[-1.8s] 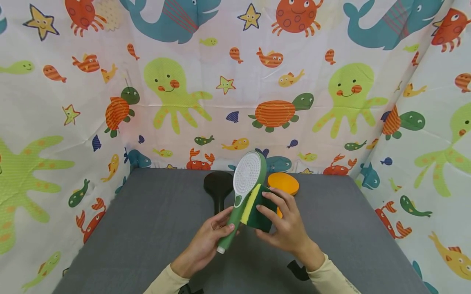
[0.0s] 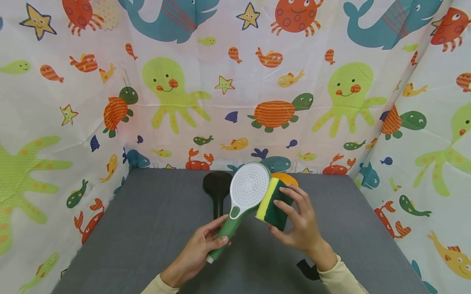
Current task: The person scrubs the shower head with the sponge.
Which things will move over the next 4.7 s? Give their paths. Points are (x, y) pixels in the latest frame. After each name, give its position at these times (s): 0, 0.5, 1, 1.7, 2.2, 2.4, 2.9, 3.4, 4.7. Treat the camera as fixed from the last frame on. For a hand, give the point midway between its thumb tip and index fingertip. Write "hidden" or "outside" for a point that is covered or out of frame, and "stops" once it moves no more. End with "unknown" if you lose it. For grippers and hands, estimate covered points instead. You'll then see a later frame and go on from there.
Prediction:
yellow and green sponge: (274, 203) (286, 201) (287, 202) (289, 202) (288, 201) (288, 201) (288, 199) (287, 199) (273, 197)
left hand: (231, 226) (230, 228) (227, 230) (225, 230) (225, 227) (223, 225) (222, 224) (219, 223) (218, 221)
right hand: (274, 212) (287, 208) (289, 206) (290, 202) (291, 199) (291, 199) (290, 196) (289, 195) (272, 198)

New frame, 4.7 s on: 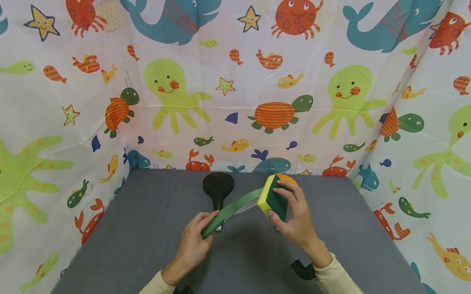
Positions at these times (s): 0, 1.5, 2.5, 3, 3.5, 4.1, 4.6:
green shower head: (235, 207) (238, 209) (238, 208) (237, 207) (239, 206) (240, 203) (243, 198)
yellow and green sponge: (273, 198) (272, 198) (262, 204) (262, 202) (264, 199) (258, 205) (255, 208)
left hand: (218, 221) (227, 220) (230, 222) (230, 222) (232, 223) (236, 220) (236, 215)
right hand: (272, 199) (271, 198) (258, 209) (259, 207) (261, 205) (255, 211) (253, 215)

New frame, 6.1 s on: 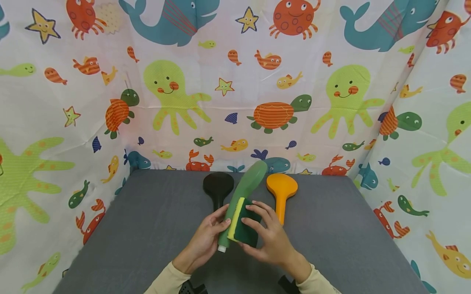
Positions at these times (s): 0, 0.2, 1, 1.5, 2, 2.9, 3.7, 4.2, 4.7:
green shower head: (241, 192) (241, 192) (238, 191) (237, 188) (235, 185) (244, 184) (247, 186) (248, 187) (251, 184)
yellow and green sponge: (244, 222) (241, 227) (244, 223) (248, 226) (267, 217) (288, 224) (289, 224) (288, 223) (282, 217)
left hand: (234, 210) (233, 209) (234, 211) (233, 205) (235, 200) (248, 197) (251, 198) (253, 200) (245, 201)
right hand: (243, 229) (240, 234) (242, 230) (246, 233) (265, 223) (285, 228) (285, 228) (284, 227) (279, 221)

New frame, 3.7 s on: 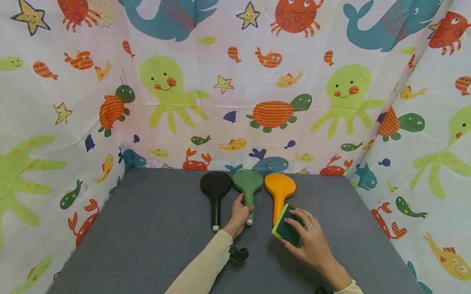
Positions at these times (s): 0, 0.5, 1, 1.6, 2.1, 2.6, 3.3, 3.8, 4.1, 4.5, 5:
green shower head: (248, 189) (250, 191) (261, 189) stops
yellow and green sponge: (288, 225) (287, 225) (282, 218) (274, 212) (265, 210) (261, 211) (263, 210) (262, 208) (259, 207) (255, 205) (252, 206)
black shower head: (216, 191) (216, 191) (216, 191) (216, 191) (216, 191) (217, 191) (211, 195) (211, 186) (215, 184) (221, 185) (232, 192)
left hand: (250, 198) (251, 201) (244, 201) (225, 201) (215, 204) (218, 203) (211, 205) (209, 200) (212, 199) (218, 202) (225, 209)
right hand: (284, 230) (284, 229) (278, 223) (271, 216) (261, 214) (257, 215) (259, 215) (258, 213) (256, 211) (252, 210) (248, 211)

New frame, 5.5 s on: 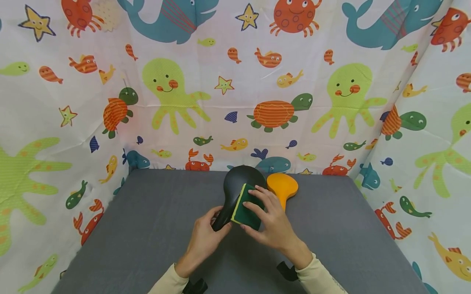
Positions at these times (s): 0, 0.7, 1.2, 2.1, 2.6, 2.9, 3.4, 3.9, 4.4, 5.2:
yellow and green sponge: (248, 207) (254, 207) (253, 209) (256, 209) (267, 202) (268, 202) (261, 208) (268, 203) stops
black shower head: (235, 194) (235, 198) (235, 196) (237, 196) (237, 196) (236, 198) (238, 198) (236, 202) (237, 204) (238, 209)
left hand: (231, 214) (230, 217) (231, 215) (231, 214) (228, 216) (227, 218) (229, 217) (227, 221) (227, 224) (228, 228)
right hand: (244, 214) (250, 212) (248, 216) (253, 216) (264, 208) (266, 206) (258, 214) (266, 208) stops

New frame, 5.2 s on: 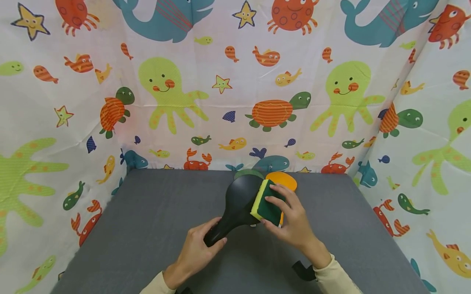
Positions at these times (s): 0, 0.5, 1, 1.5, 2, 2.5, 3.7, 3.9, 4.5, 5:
yellow and green sponge: (268, 203) (270, 201) (268, 205) (271, 201) (267, 205) (269, 201) (256, 206) (253, 209) (249, 214) (254, 214)
black shower head: (237, 208) (239, 211) (239, 213) (240, 217) (241, 219) (244, 223) (242, 229) (238, 229) (233, 219) (234, 207)
left hand: (227, 228) (226, 228) (227, 229) (225, 233) (227, 233) (229, 236) (233, 237) (233, 235) (232, 228) (228, 223)
right hand: (265, 208) (267, 206) (265, 210) (268, 205) (265, 209) (266, 206) (251, 211) (247, 216) (244, 222) (249, 221)

